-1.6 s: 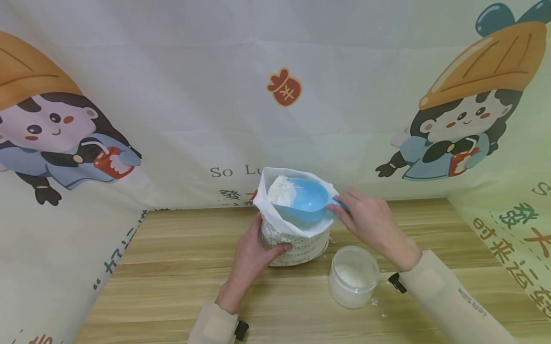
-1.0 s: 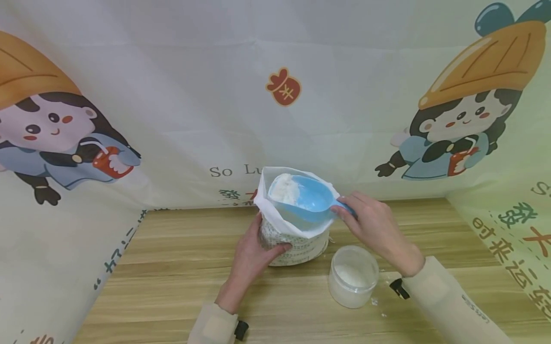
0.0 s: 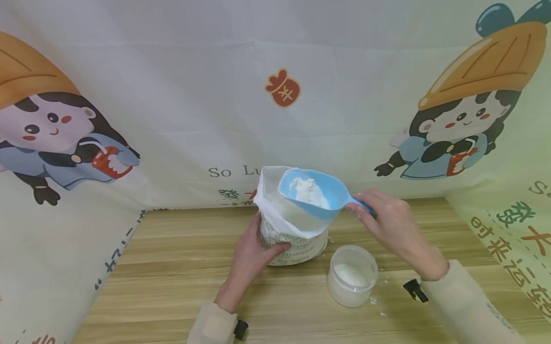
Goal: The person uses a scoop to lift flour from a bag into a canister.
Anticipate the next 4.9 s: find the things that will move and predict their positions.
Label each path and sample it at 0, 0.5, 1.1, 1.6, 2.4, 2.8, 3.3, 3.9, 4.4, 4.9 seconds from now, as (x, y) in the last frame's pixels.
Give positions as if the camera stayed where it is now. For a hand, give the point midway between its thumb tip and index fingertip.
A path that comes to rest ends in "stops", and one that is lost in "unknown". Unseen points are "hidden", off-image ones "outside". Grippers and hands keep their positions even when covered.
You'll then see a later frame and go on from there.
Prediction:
blue plastic scoop: (323, 193) (339, 195) (361, 201) (378, 204) (396, 229) (398, 239) (397, 250) (394, 255) (391, 257) (389, 256)
right hand: (336, 203) (351, 204) (371, 207) (389, 211) (406, 230) (410, 238) (409, 246) (400, 248) stops

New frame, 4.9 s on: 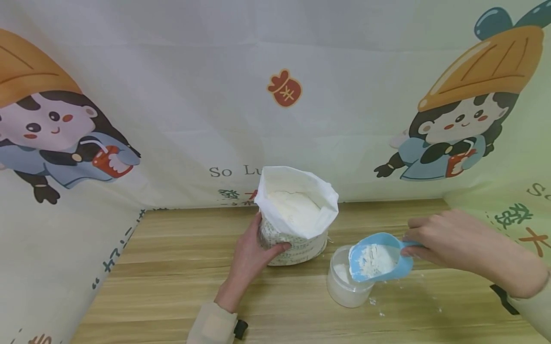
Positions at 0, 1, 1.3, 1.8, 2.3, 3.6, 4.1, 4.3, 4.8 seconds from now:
blue plastic scoop: (388, 256) (386, 255) (384, 254) (383, 254) (382, 254) (390, 254) (391, 253) (391, 253) (393, 241)
right hand: (396, 248) (386, 247) (381, 246) (380, 247) (380, 246) (397, 250) (400, 248) (401, 248) (406, 240)

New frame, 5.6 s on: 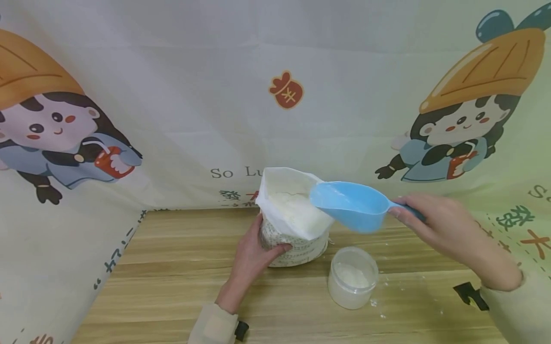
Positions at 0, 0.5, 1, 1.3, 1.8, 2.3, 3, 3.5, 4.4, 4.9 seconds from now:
blue plastic scoop: (362, 204) (338, 197) (322, 200) (319, 203) (317, 208) (315, 210) (315, 217) (309, 219) (302, 212) (300, 210)
right hand: (374, 208) (354, 200) (343, 202) (339, 203) (329, 204) (323, 202) (319, 200) (314, 201) (312, 205) (309, 210)

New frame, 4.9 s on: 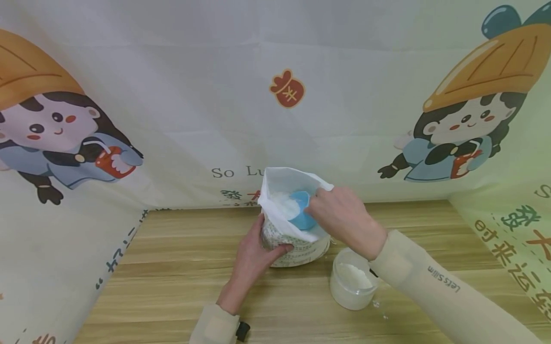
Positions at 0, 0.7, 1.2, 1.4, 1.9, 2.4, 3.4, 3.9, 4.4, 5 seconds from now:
blue plastic scoop: (301, 210) (301, 208) (301, 206) (303, 205) (304, 203) (311, 202) (316, 199) (328, 195) (345, 198) (363, 205)
right hand: (310, 209) (309, 210) (314, 210) (316, 211) (319, 209) (324, 212) (330, 210) (343, 207) (360, 209) (377, 216)

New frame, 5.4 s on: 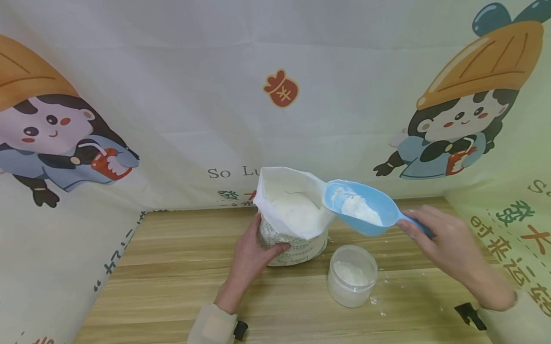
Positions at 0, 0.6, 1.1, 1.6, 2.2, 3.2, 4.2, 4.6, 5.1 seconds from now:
blue plastic scoop: (372, 209) (387, 227) (394, 245) (397, 256) (396, 258) (389, 258) (384, 259) (384, 257) (382, 254)
right hand: (382, 216) (397, 230) (407, 245) (408, 251) (403, 250) (397, 249) (383, 249) stops

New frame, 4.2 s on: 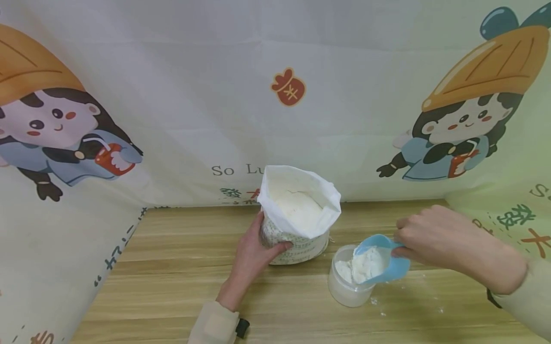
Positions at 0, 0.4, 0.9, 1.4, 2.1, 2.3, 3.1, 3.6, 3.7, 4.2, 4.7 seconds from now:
blue plastic scoop: (387, 259) (386, 257) (385, 254) (383, 254) (393, 252) (394, 246) (375, 202) (341, 195) (337, 195) (323, 199) (322, 205)
right hand: (385, 249) (382, 249) (383, 247) (385, 246) (401, 247) (406, 241) (387, 208) (358, 192) (353, 192) (337, 194) (334, 197)

